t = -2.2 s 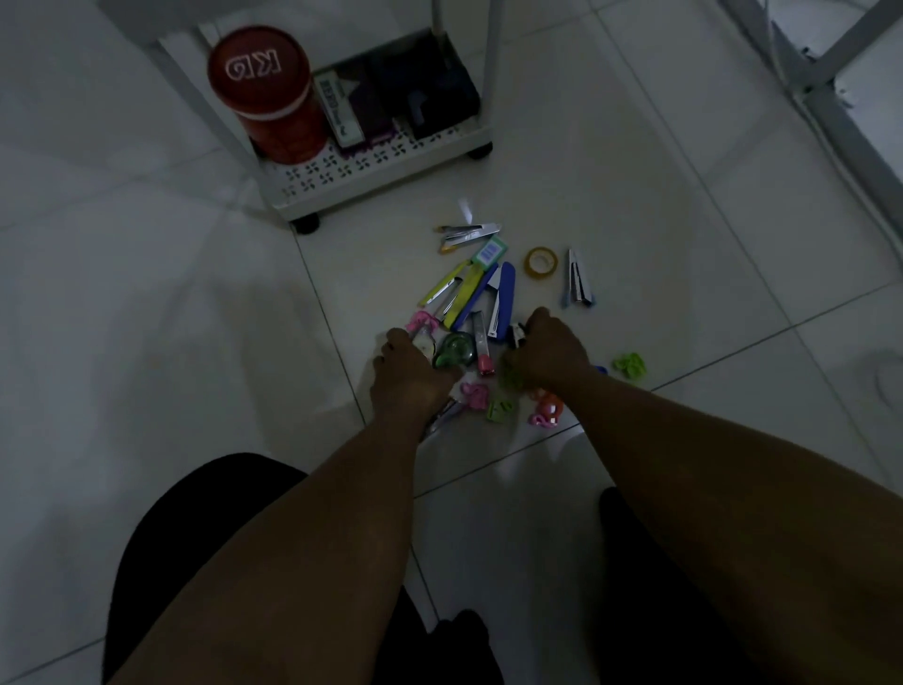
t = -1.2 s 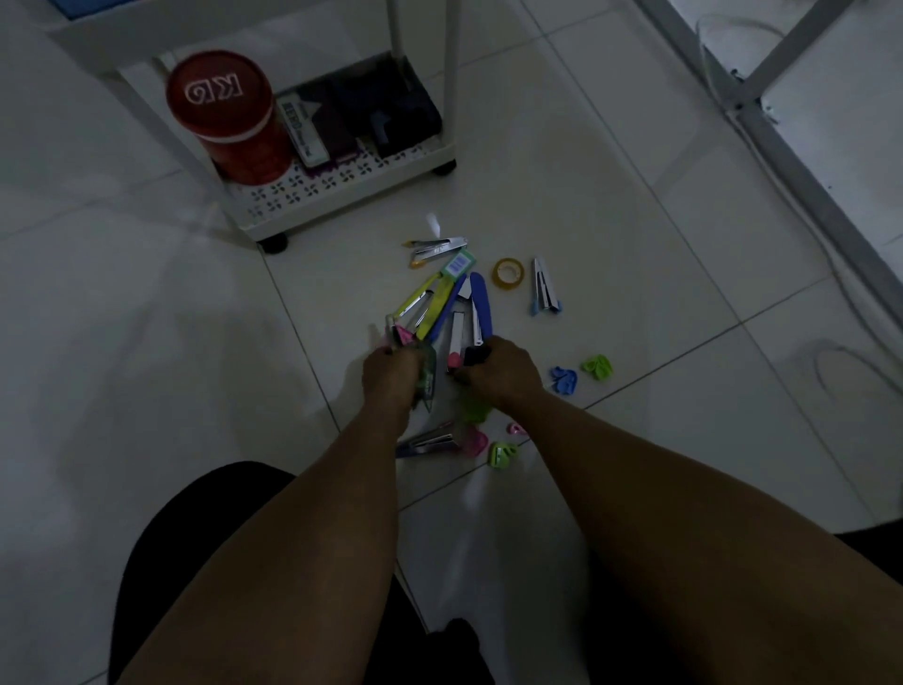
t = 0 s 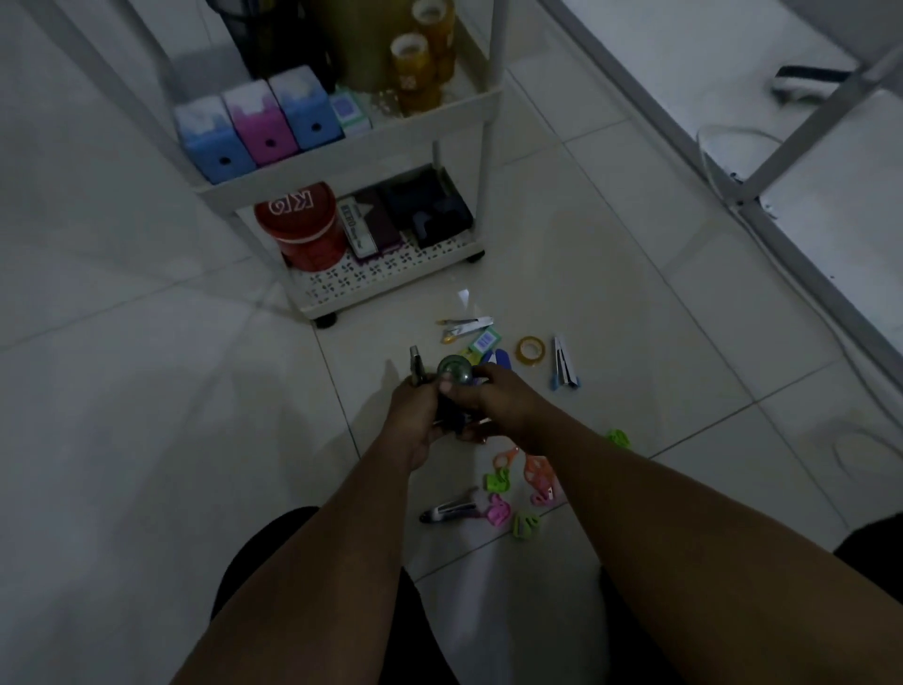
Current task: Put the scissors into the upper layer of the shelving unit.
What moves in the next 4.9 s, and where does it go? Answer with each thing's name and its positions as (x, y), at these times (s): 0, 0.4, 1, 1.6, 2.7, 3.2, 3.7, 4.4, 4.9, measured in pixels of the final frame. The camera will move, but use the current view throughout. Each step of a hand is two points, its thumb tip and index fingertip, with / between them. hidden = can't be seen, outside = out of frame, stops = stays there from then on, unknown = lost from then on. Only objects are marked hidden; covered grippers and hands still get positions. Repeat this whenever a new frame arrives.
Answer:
bunch of dark stationery tools: (451, 393) (436, 282) outside hidden outside outside outside outside hidden
left hand: (450, 376)/(456, 374) (421, 266)/(432, 276) outside unknown
right hand: (438, 385)/(445, 378) (440, 282)/(453, 288) outside unknown

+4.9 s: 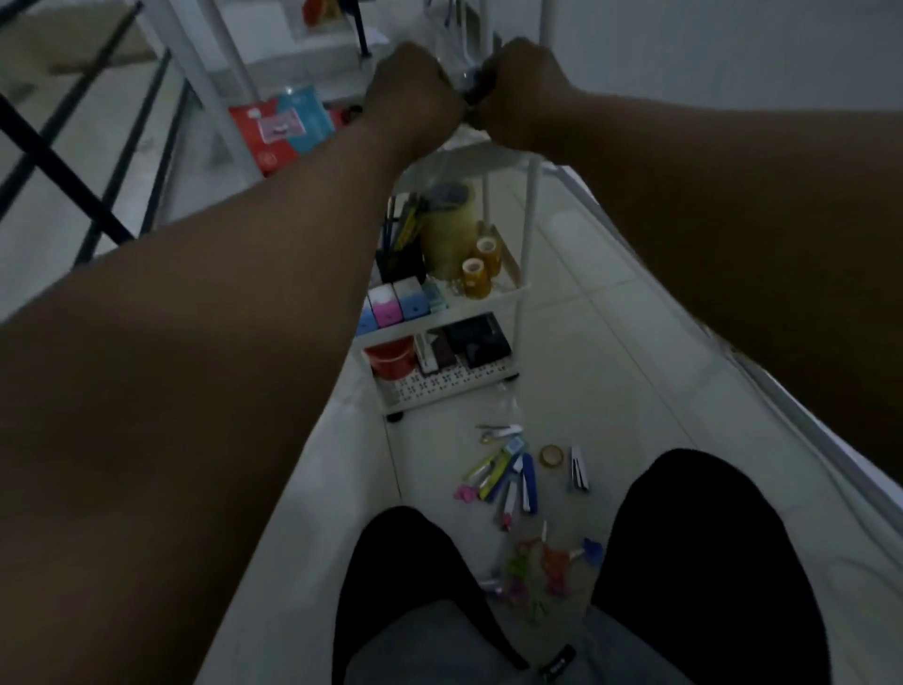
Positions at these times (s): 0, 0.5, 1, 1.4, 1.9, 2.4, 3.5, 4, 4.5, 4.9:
orange scissors: (552, 561) (552, 561) (552, 561) (536, 532) (529, 523) (532, 525) (460, 266) (411, 97) (402, 129) (397, 149)
left hand: (451, 95)/(442, 103) (522, 343)/(528, 351) (509, 569)/(490, 558) (527, 545)/(523, 540) (522, 540)/(527, 529) (531, 549)/(521, 527) (444, 256)/(474, 237) (402, 51)/(374, 71) (380, 121)/(375, 116) (384, 86)/(381, 80)
right hand: (473, 93)/(483, 92) (533, 352)/(543, 358) (583, 552)/(595, 553) (540, 538)/(555, 532) (525, 528)/(534, 537) (526, 535)/(535, 541) (476, 252)/(453, 237) (431, 87)/(427, 80) (397, 95)/(408, 101) (413, 74)/(414, 65)

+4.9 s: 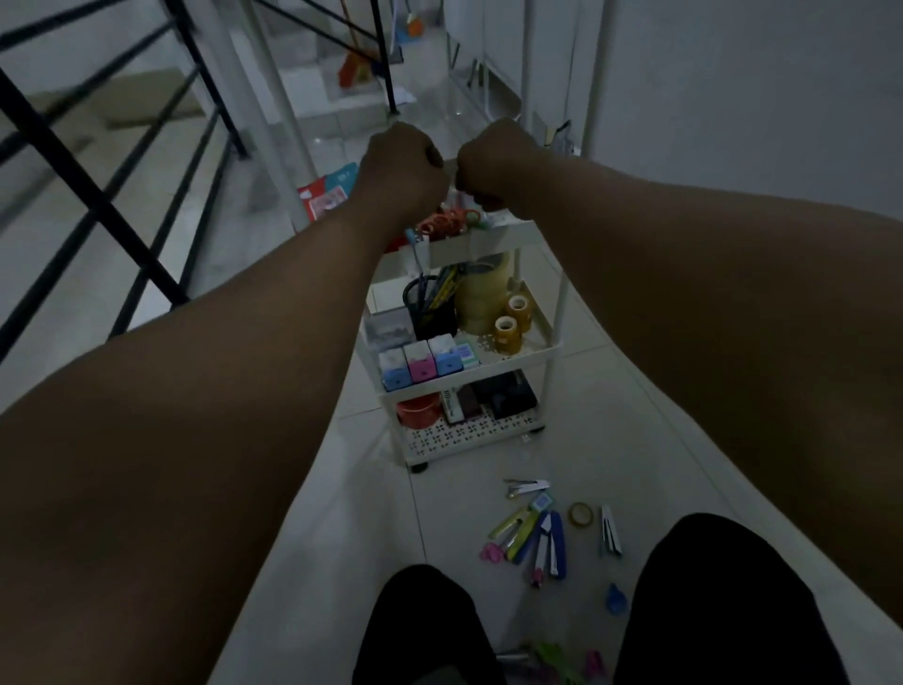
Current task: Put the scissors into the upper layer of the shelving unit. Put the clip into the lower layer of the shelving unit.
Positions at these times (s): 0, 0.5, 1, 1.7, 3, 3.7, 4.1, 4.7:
pink clip: (492, 552) (492, 552) hidden hidden hidden hidden hidden (538, 604)
blue clip: (615, 600) (615, 600) hidden hidden hidden (570, 643) hidden hidden
bunch of green and pink clips: (562, 662) (562, 662) (562, 662) (562, 662) (569, 667) hidden hidden (554, 598)
left hand: (438, 171)/(434, 164) (537, 355)/(536, 353) (511, 546)/(493, 522) (521, 581)/(489, 558) (553, 675)/(554, 636) (555, 656)/(552, 635) (548, 653)/(551, 626) (553, 617)/(551, 593)
right hand: (465, 160)/(468, 155) (548, 342)/(548, 346) (567, 561)/(581, 560) (628, 602)/(626, 581) (600, 634)/(588, 618) (557, 676)/(548, 633) (559, 668)/(548, 646) (566, 608)/(575, 590)

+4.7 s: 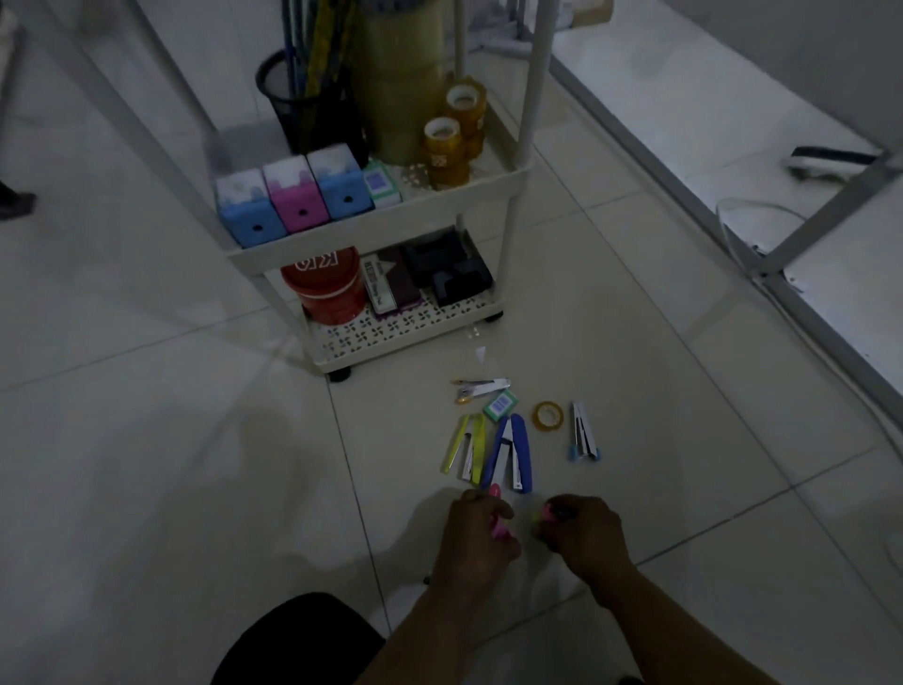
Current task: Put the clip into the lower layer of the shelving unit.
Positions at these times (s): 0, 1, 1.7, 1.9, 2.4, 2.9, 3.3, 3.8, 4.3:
pink clip: (498, 528) (412, 335) hidden hidden hidden (335, 333) stops
blue clip: hidden (459, 319) hidden hidden hidden (370, 329) stops
bunch of green and pink clips: (519, 523) (428, 330) (376, 307) (366, 309) (347, 320) (342, 337) stops
large blue stapler: (509, 452) (509, 452) (509, 452) (509, 452) (509, 452) (509, 452) (509, 452) (481, 438) (468, 437)
small light blue stapler: (583, 432) (583, 432) (583, 432) (583, 432) (583, 432) (583, 432) (577, 420) (525, 435) (518, 391)
left hand: (517, 542)/(514, 513) (423, 315)/(407, 315) (351, 307)/(353, 289) (352, 314)/(352, 299) (358, 336)/(362, 326) (469, 408)/(429, 375) (539, 466)/(460, 414) (499, 467)/(442, 410) (475, 476)/(447, 407)
right hand: (534, 529)/(544, 505) (428, 333)/(442, 327) (379, 317)/(381, 317) (373, 315)/(376, 318) (375, 308)/(373, 312) (493, 346)/(501, 334) (549, 446)/(594, 422) (508, 459)/(529, 447) (500, 407)/(524, 398)

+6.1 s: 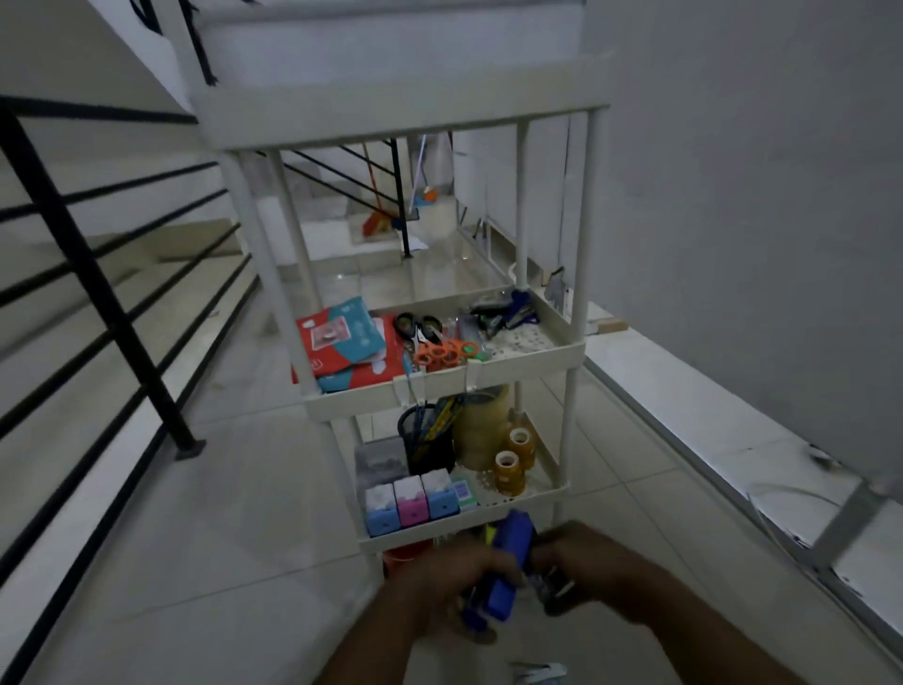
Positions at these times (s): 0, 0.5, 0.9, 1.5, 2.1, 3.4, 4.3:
large blue stapler: hidden (504, 276) (467, 303) (478, 308) (496, 324) (525, 342) (525, 342)
yellow-green stapler: hidden (486, 256) (452, 289) (458, 308) (461, 332) hidden hidden
small light blue stapler: hidden (590, 280) (531, 303) (556, 324) (556, 324) hidden hidden

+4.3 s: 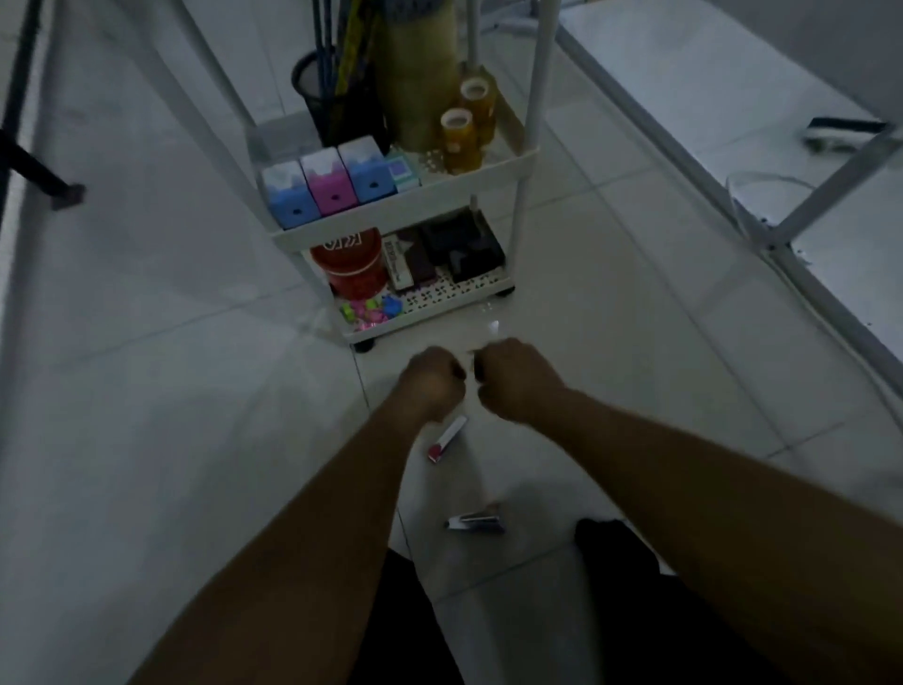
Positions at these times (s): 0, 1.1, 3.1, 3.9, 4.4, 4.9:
small pink stapler: (447, 438) (436, 372) hidden hidden hidden hidden
small black stapler: (474, 523) (439, 380) hidden hidden hidden hidden
left hand: (456, 384)/(461, 380) (444, 391)/(446, 391) outside outside unknown
right hand: (489, 380)/(488, 370) (486, 352)/(482, 332) outside outside unknown

